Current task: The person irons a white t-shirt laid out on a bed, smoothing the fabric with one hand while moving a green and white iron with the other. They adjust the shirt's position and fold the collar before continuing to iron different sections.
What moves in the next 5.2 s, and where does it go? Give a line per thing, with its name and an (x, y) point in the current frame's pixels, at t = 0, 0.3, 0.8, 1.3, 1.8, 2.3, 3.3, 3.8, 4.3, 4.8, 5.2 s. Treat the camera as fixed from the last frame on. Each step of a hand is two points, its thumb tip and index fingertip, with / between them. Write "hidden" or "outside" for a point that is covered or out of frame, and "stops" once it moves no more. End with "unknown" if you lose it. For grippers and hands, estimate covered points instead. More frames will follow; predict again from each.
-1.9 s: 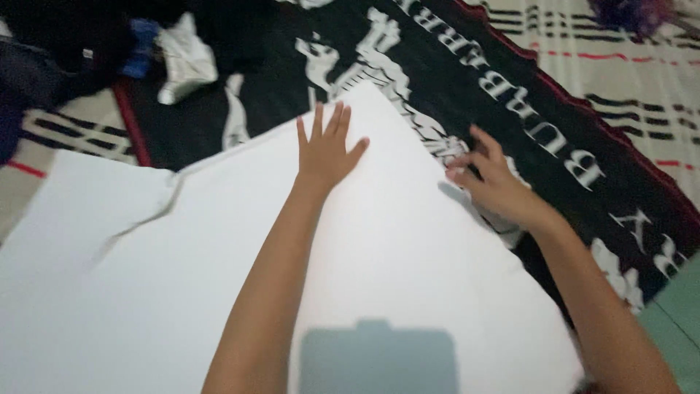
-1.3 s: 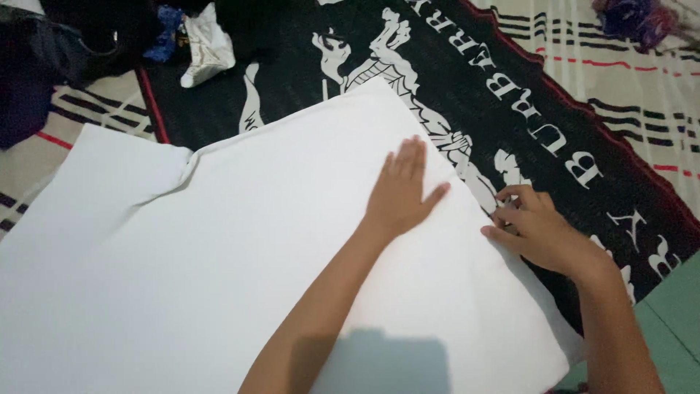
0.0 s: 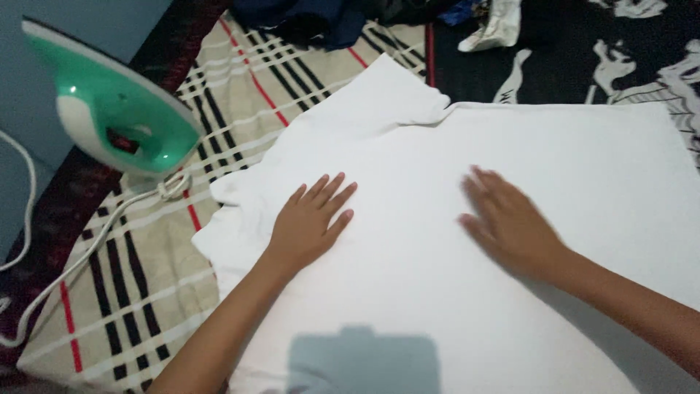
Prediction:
white t-shirt: (437, 241) (437, 241) (437, 241) (437, 241) (437, 241) (437, 241) (420, 200) (416, 203) (413, 230) stops
left hand: (348, 213)/(352, 183) (320, 211)/(322, 184) (314, 207)/(315, 180) (335, 191)/(326, 172) (454, 184)/(461, 156) (476, 159)/(469, 127) (492, 138)/(489, 109) (493, 140)/(490, 106) (482, 144)/(486, 115) (354, 206)/(359, 172) (190, 177)/(165, 161)
right hand: (464, 219)/(471, 181) (391, 239)/(381, 203) (570, 150)/(595, 123) (520, 182)/(487, 212) (531, 171)/(503, 172) outside (608, 114)/(638, 86) (619, 126)/(620, 107) (493, 147)/(510, 116) (659, 195)/(684, 169) (428, 170)/(428, 133)

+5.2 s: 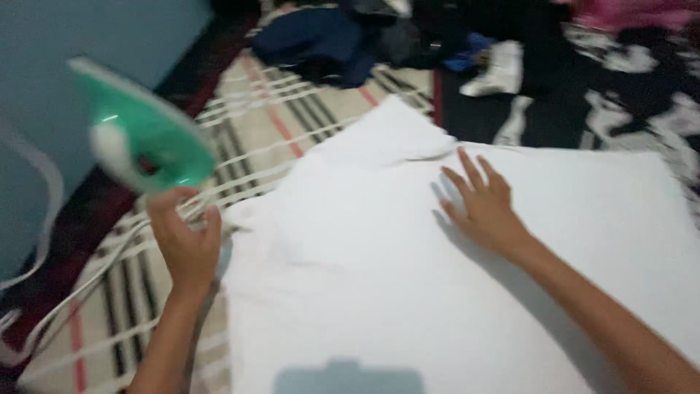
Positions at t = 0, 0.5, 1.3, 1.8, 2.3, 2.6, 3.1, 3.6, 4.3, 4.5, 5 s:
green and white iron: (144, 134) (140, 140) (105, 119) (411, 127) (467, 183) (458, 198) (425, 139) (417, 161) (390, 233) (382, 233) (376, 233)
white t-shirt: (437, 268) (437, 268) (437, 268) (437, 268) (437, 268) (437, 268) (437, 268) (437, 268) (437, 268) (422, 284) (419, 280)
left hand: (216, 211)/(193, 196) (150, 181)/(148, 176) (139, 127)/(168, 119) (406, 122)/(418, 108) (246, 105)/(270, 126) (301, 285)/(296, 274) (326, 305)/(316, 297) (396, 328)/(397, 311) (319, 286)/(309, 285) (261, 252)/(233, 242) (222, 232)/(209, 247)
right hand: (445, 206)/(445, 172) (330, 222)/(324, 196) (270, 171)/(266, 157) (414, 96)/(402, 107) (476, 166)/(481, 148) (463, 176)/(467, 142) (451, 98)/(459, 98) (420, 132)/(433, 106) (368, 228)/(377, 190) (358, 225)/(366, 185) (359, 229)/(382, 190)

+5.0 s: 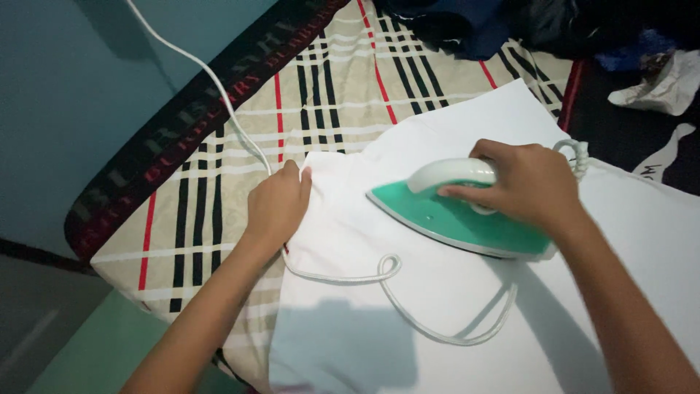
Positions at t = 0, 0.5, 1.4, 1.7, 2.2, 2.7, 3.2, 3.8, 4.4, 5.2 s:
green and white iron: (465, 208) (447, 196) (449, 190) (444, 199) (439, 192) (453, 183) (465, 189) (458, 183) (454, 180) (460, 179)
white t-shirt: (481, 274) (485, 276) (486, 273) (482, 268) (482, 268) (480, 270) (478, 259) (481, 263) (477, 262) (476, 267)
left hand: (310, 171)/(295, 182) (348, 157)/(331, 153) (346, 150)/(330, 155) (346, 154)/(329, 155) (345, 155)/(329, 157) (345, 153)/(331, 156) (379, 132)/(370, 131) (413, 126)/(408, 125) (407, 109)/(406, 108) (366, 156)/(356, 160)
right hand: (445, 200)/(478, 168) (423, 176)/(464, 156) (426, 171)/(464, 150) (428, 201)/(455, 165) (416, 182)/(453, 150) (434, 155)/(478, 148) (444, 167)/(477, 138) (440, 148)/(479, 138) (437, 145)/(478, 148) (450, 139)/(490, 143)

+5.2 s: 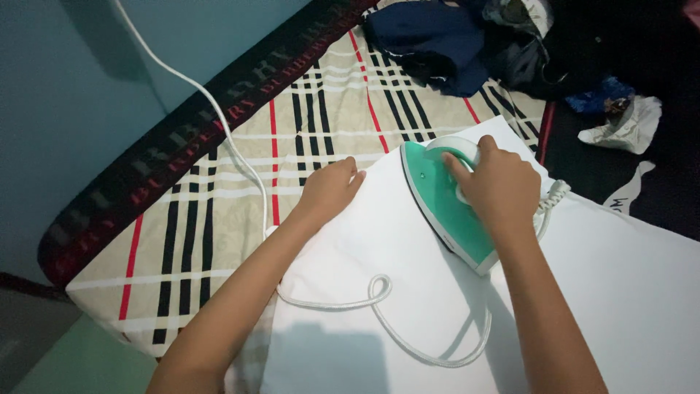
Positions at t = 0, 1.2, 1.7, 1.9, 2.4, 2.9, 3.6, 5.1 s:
green and white iron: (451, 199) (441, 211) (439, 217) (453, 211) (476, 226) (476, 205) (524, 251) outside
white t-shirt: (465, 285) (467, 290) (469, 284) (464, 287) (462, 290) (519, 297) stops
left hand: (361, 173)/(351, 176) (347, 156)/(338, 172) (347, 157)/(336, 174) (346, 158)/(336, 174) (344, 161)/(335, 176) (378, 169)/(380, 149) (419, 168)/(420, 142) (547, 277)/(551, 233)
right hand: (442, 162)/(479, 167) (423, 197)/(447, 169) (426, 212)/(451, 189) (428, 187)/(464, 161) (451, 210)/(486, 176) (467, 164)/(503, 154) (506, 231)/(536, 206) outside

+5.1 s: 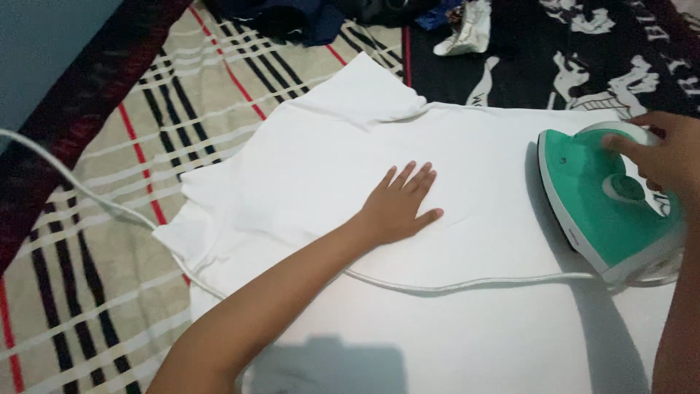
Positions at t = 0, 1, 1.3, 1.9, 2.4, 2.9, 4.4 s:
green and white iron: (607, 202) (532, 205) (482, 206) (406, 223) (432, 184) (436, 176) (536, 183)
left hand: (438, 212)/(432, 171) (380, 156)/(379, 127) (369, 138)/(376, 117) (346, 126)/(350, 107) (335, 129)/(323, 104) (369, 157)/(370, 130) (416, 135)/(421, 116)
right hand: (604, 145)/(637, 129) (525, 163)/(541, 138) (468, 166)/(479, 139) (385, 189)/(378, 160) (419, 138)/(425, 116) (424, 130)/(430, 106) (525, 146)/(537, 121)

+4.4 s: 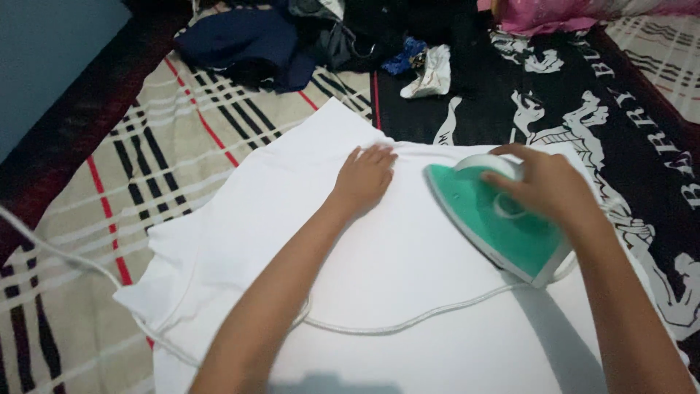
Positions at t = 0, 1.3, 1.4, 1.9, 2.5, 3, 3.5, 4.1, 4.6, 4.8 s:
green and white iron: (498, 216) (582, 204) (594, 200) (624, 227) (601, 199) (610, 248) (526, 265) (638, 263) (666, 249) (655, 219)
left hand: (389, 172)/(393, 155) (374, 161)/(370, 144) (395, 161)/(374, 138) (491, 171)/(486, 143) (504, 186)/(514, 169) (465, 188)/(459, 158) (364, 190)/(368, 170) (455, 235)/(449, 197) (509, 255)/(520, 228) (489, 215)/(483, 185)
right hand: (484, 183)/(493, 160) (585, 162)/(595, 140) (598, 160)/(610, 137) (623, 185)/(637, 160) (601, 159)/(611, 136) (598, 209)/(596, 181) (507, 247)/(489, 213) (637, 225)/(652, 201) (664, 210)/outside (641, 185)/(698, 174)

